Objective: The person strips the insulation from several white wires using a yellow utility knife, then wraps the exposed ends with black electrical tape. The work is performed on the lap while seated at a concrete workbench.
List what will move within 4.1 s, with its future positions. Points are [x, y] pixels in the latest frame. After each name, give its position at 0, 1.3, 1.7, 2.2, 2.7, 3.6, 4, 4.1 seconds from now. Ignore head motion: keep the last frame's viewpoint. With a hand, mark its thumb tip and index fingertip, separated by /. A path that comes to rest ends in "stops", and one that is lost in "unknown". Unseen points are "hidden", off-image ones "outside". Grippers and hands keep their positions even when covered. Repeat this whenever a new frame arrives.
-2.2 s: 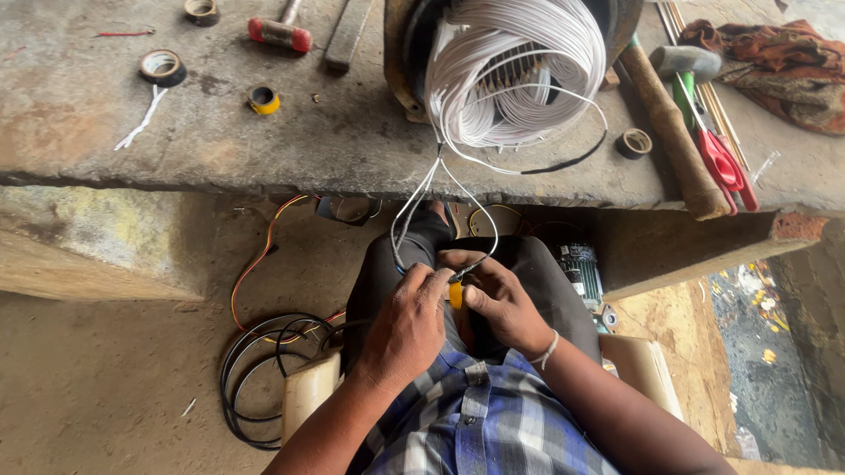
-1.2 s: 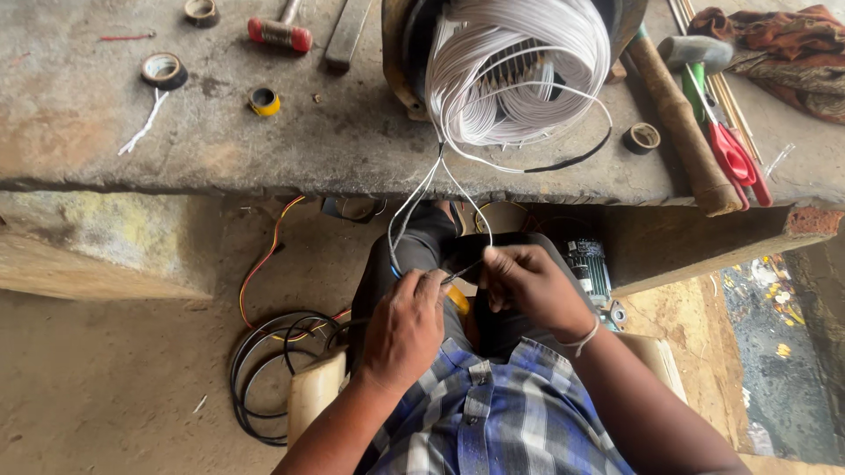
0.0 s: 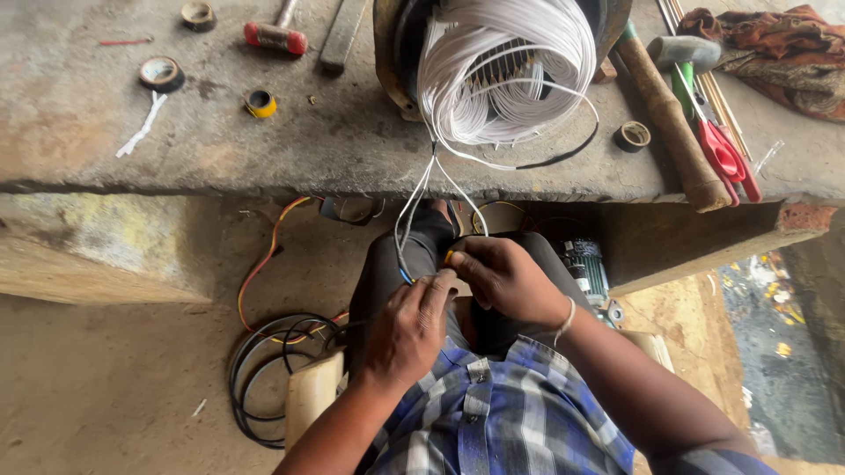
small yellow-cored roll of black tape: [450, 257] [462, 285] stops
left hand: [442, 295]/[447, 273] [434, 281]/[435, 265] [437, 281]/[435, 252] [443, 285]/[436, 274] [430, 285]/[429, 269] [438, 280]/[441, 271] stops
right hand: [458, 263]/[456, 277] [464, 285]/[463, 290] [446, 282]/[444, 285] [454, 295]/[460, 306] [444, 257]/[445, 265] [467, 297]/[468, 315] [448, 261]/[449, 268] [453, 258]/[451, 268]

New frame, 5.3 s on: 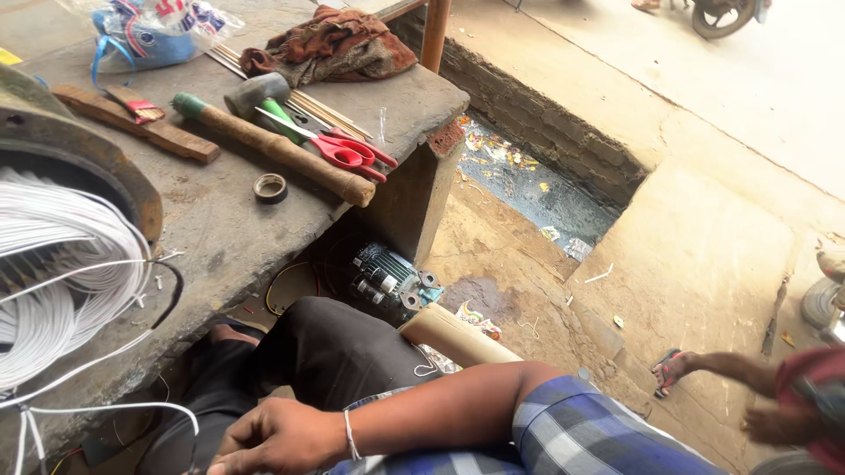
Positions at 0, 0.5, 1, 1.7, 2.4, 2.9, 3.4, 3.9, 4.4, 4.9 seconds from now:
white motor lead wires spliced to a cable: [194, 455] [147, 422] [184, 460] [185, 474] outside outside outside outside [192, 459] [188, 466]
right hand: [222, 471]/outside outside/[145, 472] outside outside outside outside outside [172, 455]/[160, 463] [206, 458]/[191, 463] [210, 442]/[224, 447]

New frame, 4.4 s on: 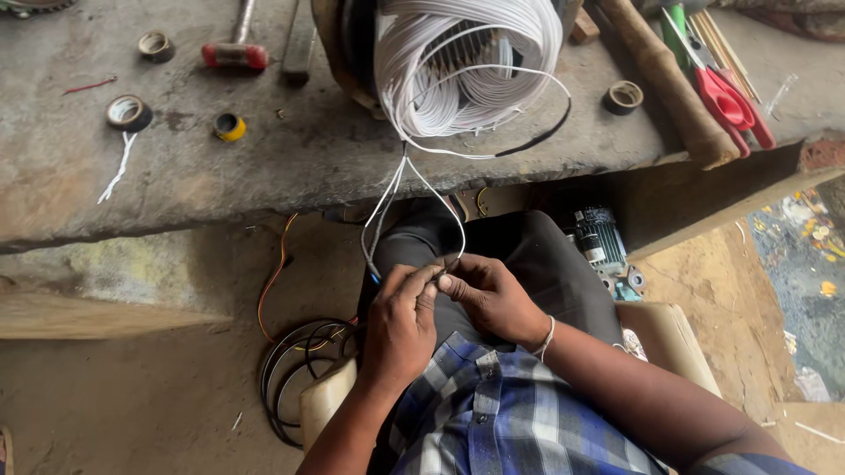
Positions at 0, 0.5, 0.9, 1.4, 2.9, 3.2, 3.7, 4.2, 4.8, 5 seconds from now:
right hand: [449, 277]/[433, 272] [462, 269]/[464, 280] [466, 252]/[457, 250] [459, 259]/[451, 256] [443, 253]/[449, 261] [450, 255]/[451, 267] [453, 274]/[447, 286] [456, 256]/[457, 265] [454, 268]/[447, 278] [460, 273]/[462, 286]

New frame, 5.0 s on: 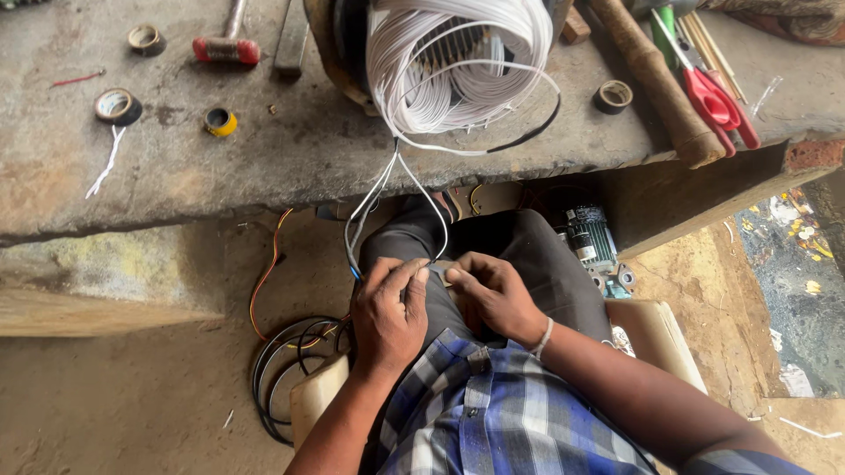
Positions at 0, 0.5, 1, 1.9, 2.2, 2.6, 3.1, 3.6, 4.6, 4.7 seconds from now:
white motor lead wires spliced to a cable: [429, 264] [431, 258] [429, 261] [428, 261] [393, 255] [409, 262] [425, 259] [425, 256] [437, 263] [427, 259]
left hand: [424, 271]/[424, 261] [425, 269]/[422, 256] [424, 267]/[424, 257] [428, 268]/[427, 254] [400, 260]/[397, 251] [414, 265]/[413, 250] [419, 264]/[420, 251] [420, 273]/[423, 259] [430, 268]/[434, 257] [426, 267]/[429, 256]
right hand: [451, 269]/[453, 282] [441, 245]/[442, 259] [448, 268]/[449, 279] [442, 262]/[432, 268] [482, 240]/[478, 250] [563, 177]/[533, 197] [437, 261]/[436, 270] [426, 246]/[431, 247] [453, 256]/[456, 272] [465, 259]/[471, 276]

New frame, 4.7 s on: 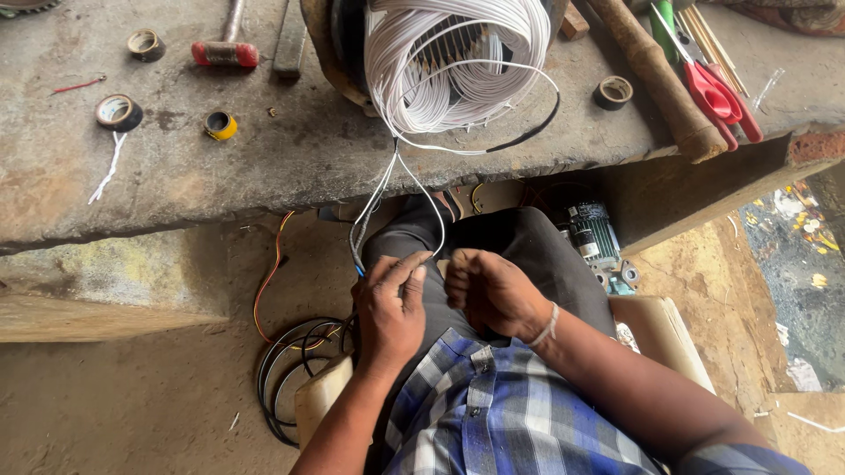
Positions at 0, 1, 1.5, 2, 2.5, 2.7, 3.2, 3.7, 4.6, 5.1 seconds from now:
white motor lead wires spliced to a cable: [428, 259] [392, 280] [392, 280] [392, 280] [399, 263] [405, 265] [378, 231] [426, 263] [433, 270] [436, 269]
black electrical tape roll with cardboard core: [613, 92] [582, 156] [467, 287] [464, 293] [471, 289] [468, 288] [440, 241] [509, 183] [427, 258] [439, 274]
left hand: [427, 267]/[430, 256] [441, 308]/[444, 295] [469, 305]/[460, 283] [450, 294]/[450, 287] [412, 266]/[411, 249] [419, 264]/[412, 251] [388, 293]/[363, 248] [405, 295]/[406, 265] [423, 290]/[417, 246] [422, 293]/[431, 260]
right hand: [466, 258]/[473, 275] [564, 180]/[576, 172] [482, 314]/[484, 306] [482, 317]/[486, 315] [475, 306]/[473, 272] [473, 304]/[468, 268] [468, 225]/[438, 236] [539, 162]/[500, 185] [443, 274]/[425, 241] [460, 281]/[429, 252]

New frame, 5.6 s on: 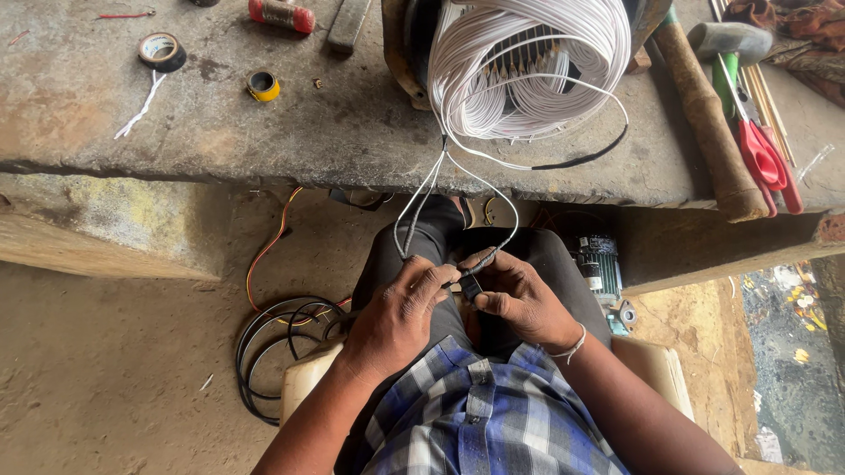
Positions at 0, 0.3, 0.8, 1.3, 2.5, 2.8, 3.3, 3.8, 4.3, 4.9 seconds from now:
black electrical tape roll with cardboard core: [470, 288] [475, 294] [457, 264] [456, 279] [461, 291] [437, 250] [455, 283] [457, 278] [448, 255] [439, 247]
left hand: [434, 293]/[459, 262] [438, 291]/[446, 256] [451, 288]/[443, 280] [443, 282]/[439, 271] [443, 278]/[436, 269] [449, 284]/[436, 272] [443, 279]/[432, 274] stops
right hand: [479, 301]/[464, 272] [486, 305]/[471, 273] [462, 275]/[469, 262] [480, 305]/[470, 268] [469, 312]/[458, 270] [445, 263]/[465, 256] [472, 310]/[464, 268] [461, 304]/[456, 266] [446, 284]/[451, 261] [445, 269]/[452, 246]

